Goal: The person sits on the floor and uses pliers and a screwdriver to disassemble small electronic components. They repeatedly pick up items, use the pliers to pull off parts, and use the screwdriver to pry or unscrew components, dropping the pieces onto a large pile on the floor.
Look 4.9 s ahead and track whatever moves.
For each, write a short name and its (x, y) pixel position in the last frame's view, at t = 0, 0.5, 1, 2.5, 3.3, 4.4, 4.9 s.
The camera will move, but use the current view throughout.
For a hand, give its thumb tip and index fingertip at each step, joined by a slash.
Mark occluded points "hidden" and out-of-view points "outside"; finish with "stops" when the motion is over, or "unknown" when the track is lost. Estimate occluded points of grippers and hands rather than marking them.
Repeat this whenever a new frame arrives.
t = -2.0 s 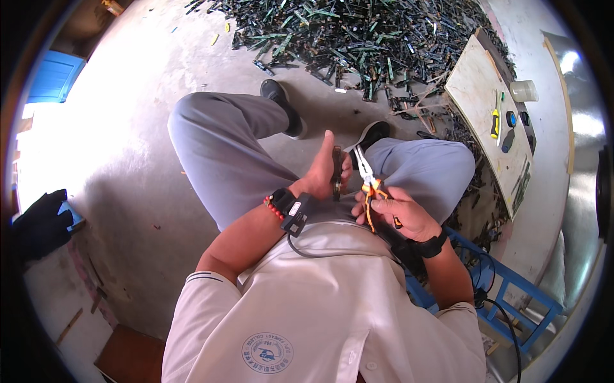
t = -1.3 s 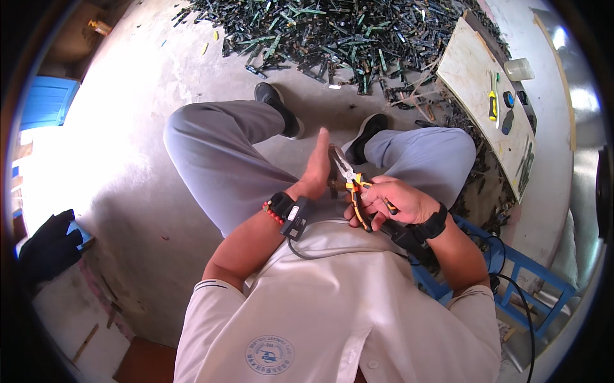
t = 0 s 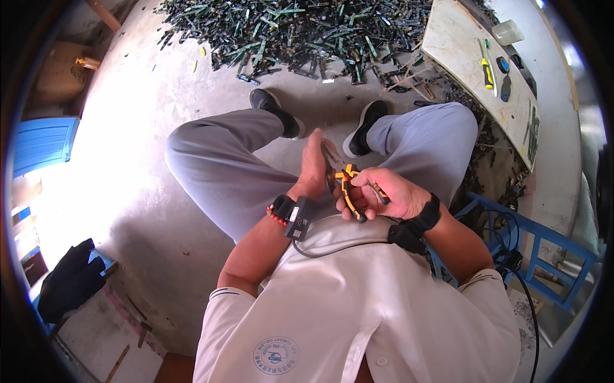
orange-handled needle-nose pliers: (346, 175) (344, 175) (345, 176) (361, 167) (355, 175) (362, 162) (367, 160)
slim black electronic component: (327, 167) (327, 168) (327, 169) (333, 159) (328, 153) (332, 165) (324, 165)
left hand: (316, 129)/(332, 151) (314, 128)/(329, 152) (316, 129)/(329, 151) (326, 137)/(335, 163) (321, 124)/(333, 146) (337, 152)/(336, 161) (333, 142)/(337, 158)
right hand: (355, 180)/(339, 194) (351, 181)/(337, 192) (350, 180)/(337, 192) (378, 170)/(376, 163) (359, 189)/(359, 188) (382, 162)/(381, 157) (376, 170)/(381, 167)

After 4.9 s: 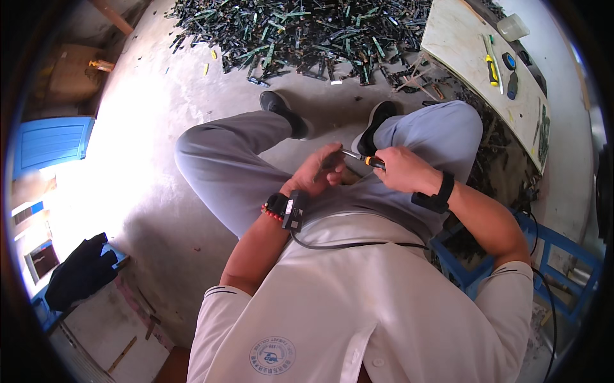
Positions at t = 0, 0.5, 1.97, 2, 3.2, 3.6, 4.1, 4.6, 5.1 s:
orange-handled needle-nose pliers: (369, 161) (380, 141) (382, 117) (382, 117) (367, 167) (366, 164) (359, 158) stops
slim black electronic component: (326, 165) (320, 156) (346, 157) (346, 157) (350, 141) stops
left hand: (335, 143)/(340, 159) (327, 134)/(343, 151) (340, 141)/(351, 171) (340, 142)/(351, 171) (345, 142)/(353, 163) (347, 144)/(354, 165) (347, 142)/(355, 165) (348, 143)/(356, 166) (350, 145)/(357, 165)
right hand: (378, 170)/(384, 168) (375, 153)/(371, 152) (372, 137)/(369, 123) (372, 136)/(369, 123) (372, 175)/(354, 186) (373, 171)/(352, 181) (363, 162)/(345, 174) stops

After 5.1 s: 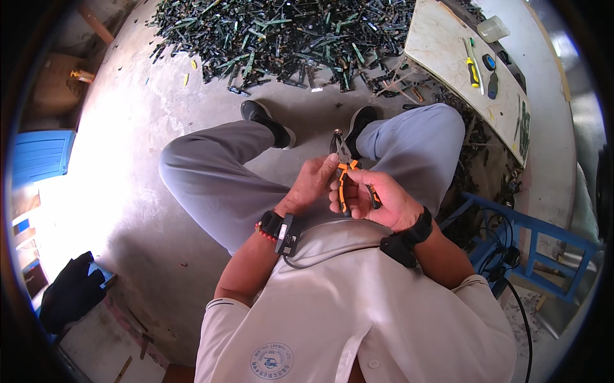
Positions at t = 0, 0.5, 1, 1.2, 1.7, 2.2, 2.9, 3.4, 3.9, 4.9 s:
orange-handled needle-nose pliers: (347, 167) (347, 164) (347, 163) (347, 164) (351, 167) (354, 169) (364, 165) (352, 170) (344, 167) (345, 167)
slim black electronic component: (334, 147) (331, 147) (329, 147) (329, 147) (331, 147) (331, 145) (320, 149) stops
left hand: (336, 154)/(344, 173) (336, 152)/(346, 171) (335, 154)/(342, 171) (334, 152)/(340, 172) (336, 153)/(342, 173) (327, 145)/(332, 174) (312, 141)/(316, 171) (313, 140)/(317, 170) (314, 140)/(319, 169) (316, 143)/(313, 173)
right hand: (351, 171)/(335, 186) (350, 168)/(338, 184) (352, 167)/(340, 181) (349, 164)/(337, 176) (354, 174)/(345, 185) (350, 180)/(349, 188) (363, 177)/(357, 180) (358, 180)/(344, 189) (351, 173)/(330, 177) (347, 174)/(336, 183)

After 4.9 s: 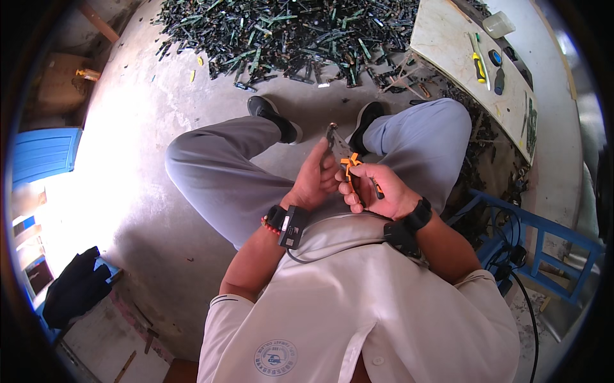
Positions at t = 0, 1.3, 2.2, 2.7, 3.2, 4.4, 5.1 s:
orange-handled needle-nose pliers: (351, 162) (373, 121) (452, 52) stops
yellow and black screwdriver: (476, 57) (476, 57) (476, 57) (476, 57) (476, 57) (492, 61) (380, 157)
slim black electronic component: (327, 147) (347, 151) (331, 155) (333, 154) (331, 155) (325, 152) (331, 146)
left hand: (322, 137)/(319, 167) (337, 142)/(339, 174) (325, 145)/(328, 174) (328, 144)/(331, 172) (327, 144)/(329, 171) (318, 143)/(324, 169) (323, 138)/(328, 167)
right hand: (353, 168)/(342, 177) (364, 133)/(362, 125) (499, 45)/(492, 40) unknown

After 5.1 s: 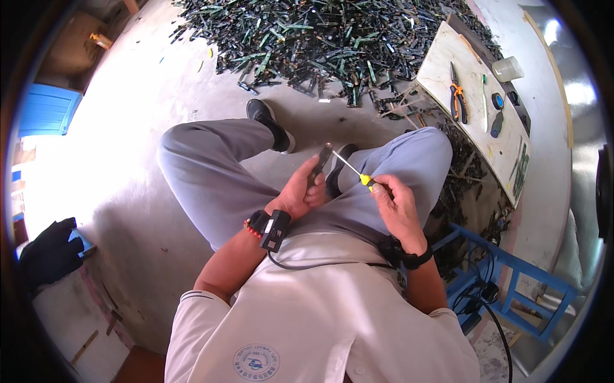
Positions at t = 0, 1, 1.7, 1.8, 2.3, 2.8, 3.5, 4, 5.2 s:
yellow and black screwdriver: (367, 181) (427, 201) (431, 206) (433, 206) (433, 204) (436, 196) (423, 210) (416, 203) (415, 212)
slim black electronic component: (320, 163) (375, 177) (384, 185) (385, 185) (386, 186) (382, 184) stops
left hand: (315, 154)/(314, 182) (369, 168)/(356, 196) (381, 176)/(365, 201) (381, 176)/(365, 201) (381, 178)/(367, 202) (378, 175)/(364, 201) (378, 175)/(365, 201) (378, 172)/(362, 200) (376, 170)/(364, 200)
right hand: (375, 186)/(375, 179) (430, 207)/(432, 195) (434, 214)/(435, 203) (435, 215)/(436, 204) (434, 212)/(435, 204) (439, 197)/(437, 195) (421, 215)/(423, 209) (414, 212)/(416, 206) (418, 215)/(419, 204)

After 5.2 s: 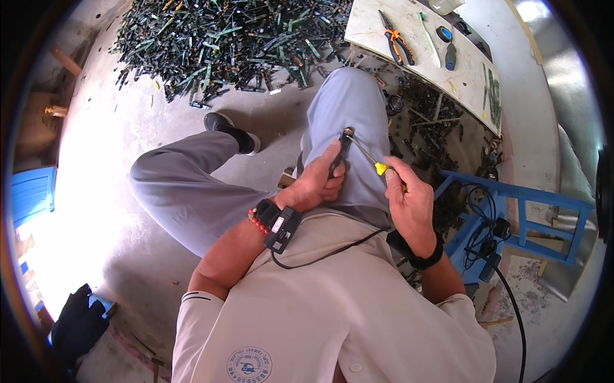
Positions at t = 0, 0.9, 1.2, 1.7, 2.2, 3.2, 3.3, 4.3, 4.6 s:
yellow and black screwdriver: (382, 169) (380, 169) (389, 151) (391, 140) (403, 125) (399, 131) (397, 140) (384, 163) (391, 149)
right hand: (390, 172)/(389, 161) (389, 170)/(385, 165) (399, 147)/(392, 148) (400, 131)/(390, 137) (416, 129)/(401, 127) (402, 141)/(404, 131) (402, 149)/(404, 137) (390, 168)/(390, 158) (398, 149)/(395, 144)

